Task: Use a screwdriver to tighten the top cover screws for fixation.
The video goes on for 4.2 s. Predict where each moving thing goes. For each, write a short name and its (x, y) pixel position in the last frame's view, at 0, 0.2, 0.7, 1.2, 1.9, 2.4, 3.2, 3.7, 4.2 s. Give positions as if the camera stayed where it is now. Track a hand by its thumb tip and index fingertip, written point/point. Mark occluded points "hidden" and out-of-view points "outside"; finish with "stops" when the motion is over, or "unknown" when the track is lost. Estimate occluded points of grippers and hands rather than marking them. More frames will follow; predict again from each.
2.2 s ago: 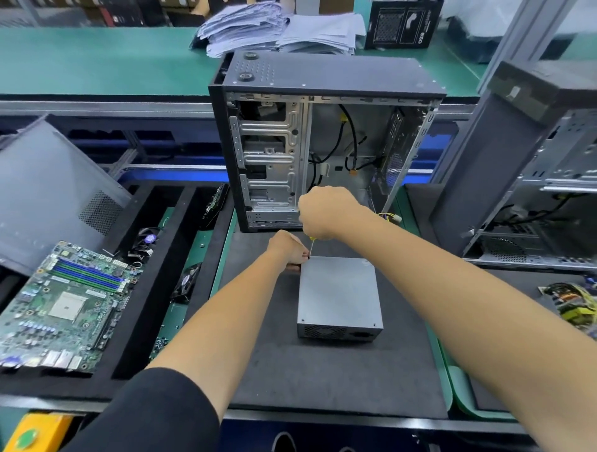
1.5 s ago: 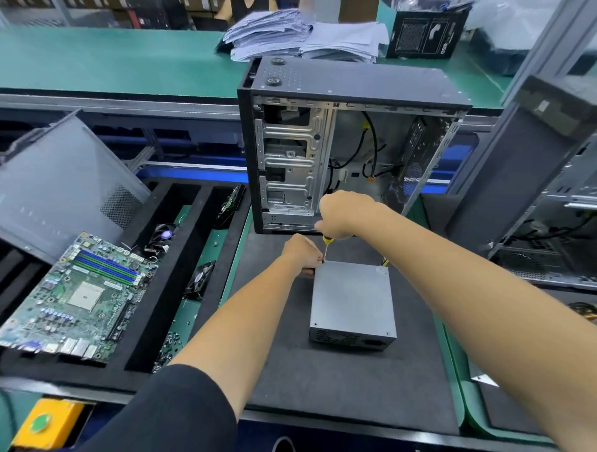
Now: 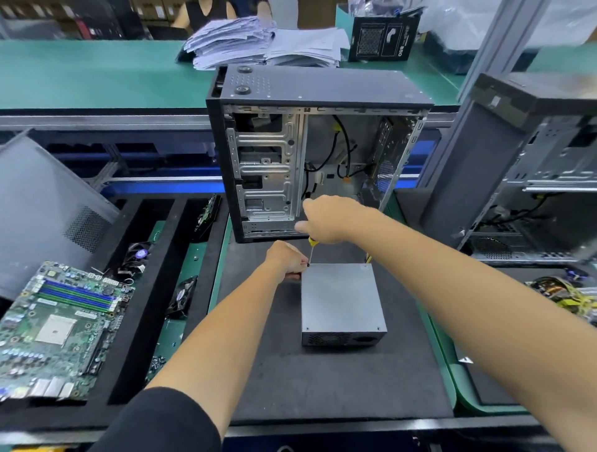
yellow-handled screwdriver: (312, 242) (312, 242) (312, 245) (310, 243) (308, 236) (350, 225) (384, 233) (380, 239) (382, 240)
left hand: (301, 266)/(307, 265) (299, 263)/(307, 263) (299, 266)/(305, 262) (266, 287)/(261, 280) (276, 261)/(284, 265) (337, 254)/(343, 258) (365, 261)/(366, 265) (371, 269)/(373, 271) (360, 264)/(367, 263)
right hand: (304, 221)/(318, 222) (309, 221)/(318, 222) (304, 214)/(314, 220) (298, 218)/(317, 221) (307, 219)/(318, 219) (352, 203)/(360, 207) (384, 212)/(392, 213) (376, 222)/(381, 222) (378, 222)/(383, 224)

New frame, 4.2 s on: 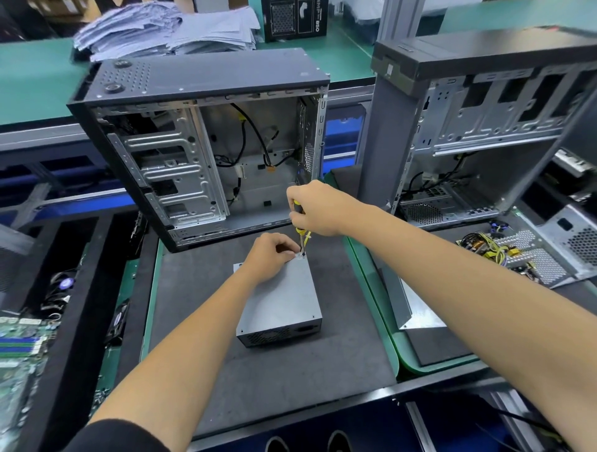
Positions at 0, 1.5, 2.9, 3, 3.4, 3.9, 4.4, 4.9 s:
left hand: (292, 254)/(298, 252) (281, 248)/(286, 251) (301, 254)/(293, 257) (301, 254)/(293, 258) (299, 251)/(292, 254) (300, 249)/(293, 252) (292, 251)/(294, 251) (296, 254)/(299, 253)

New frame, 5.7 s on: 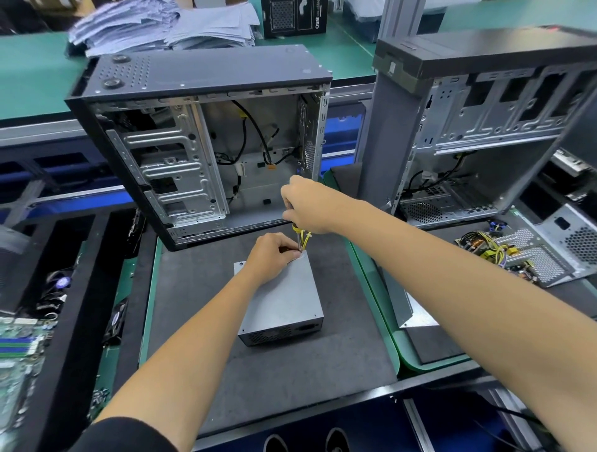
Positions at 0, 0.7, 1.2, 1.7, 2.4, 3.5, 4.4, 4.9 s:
right hand: (284, 208)/(292, 206) (295, 208)/(299, 202) (283, 208)/(291, 203) (288, 208)/(293, 206) (297, 214)/(294, 211) (279, 208)/(294, 205) (294, 218)/(288, 212) (282, 206)/(291, 201)

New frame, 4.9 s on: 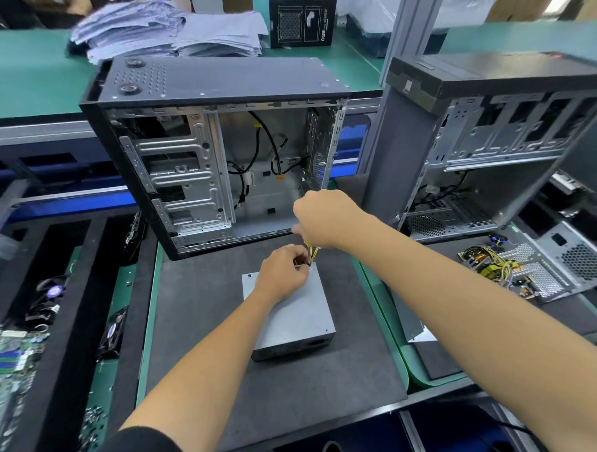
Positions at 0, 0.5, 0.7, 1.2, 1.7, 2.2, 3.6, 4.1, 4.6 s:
yellow-handled screwdriver: (307, 243) (308, 243) (308, 241) (310, 239) (308, 241) (307, 241) (308, 253) (213, 233) (81, 345)
left hand: (303, 266)/(307, 265) (303, 266)/(307, 265) (302, 267)/(308, 265) (299, 265)/(307, 263) (298, 263)/(307, 263) (304, 266)/(307, 262) (306, 264)/(305, 261) (262, 257)/(268, 251) (142, 345)/(128, 332)
right hand: (297, 219)/(307, 214) (293, 214)/(310, 215) (311, 229)/(310, 227) (299, 215)/(318, 217) (305, 228)/(307, 220) (308, 225)/(307, 222) (294, 232)/(292, 229) (207, 242)/(222, 234) (86, 350)/(95, 339)

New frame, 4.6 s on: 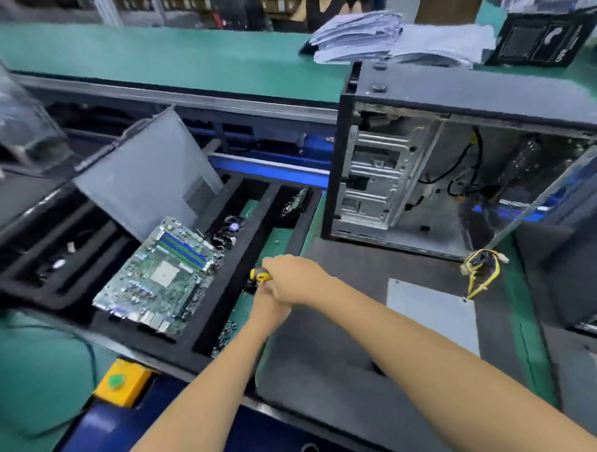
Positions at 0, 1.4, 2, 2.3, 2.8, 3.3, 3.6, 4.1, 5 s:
yellow-handled screwdriver: (263, 275) (260, 305) (261, 305) (261, 306) (261, 307) stops
left hand: (289, 296)/(281, 281) (232, 321)/(238, 316) (230, 331)/(233, 329) (240, 324)/(244, 321) (239, 323)/(245, 321) (241, 319)/(242, 323) (230, 334)/(232, 335) (231, 338)/(232, 335) (231, 337)/(236, 337)
right hand: (264, 280)/(272, 275) (265, 316)/(266, 307) (267, 317)/(266, 307) (266, 317)/(266, 306) (267, 315)/(267, 307) (267, 313)/(266, 306) (267, 313)/(266, 308) stops

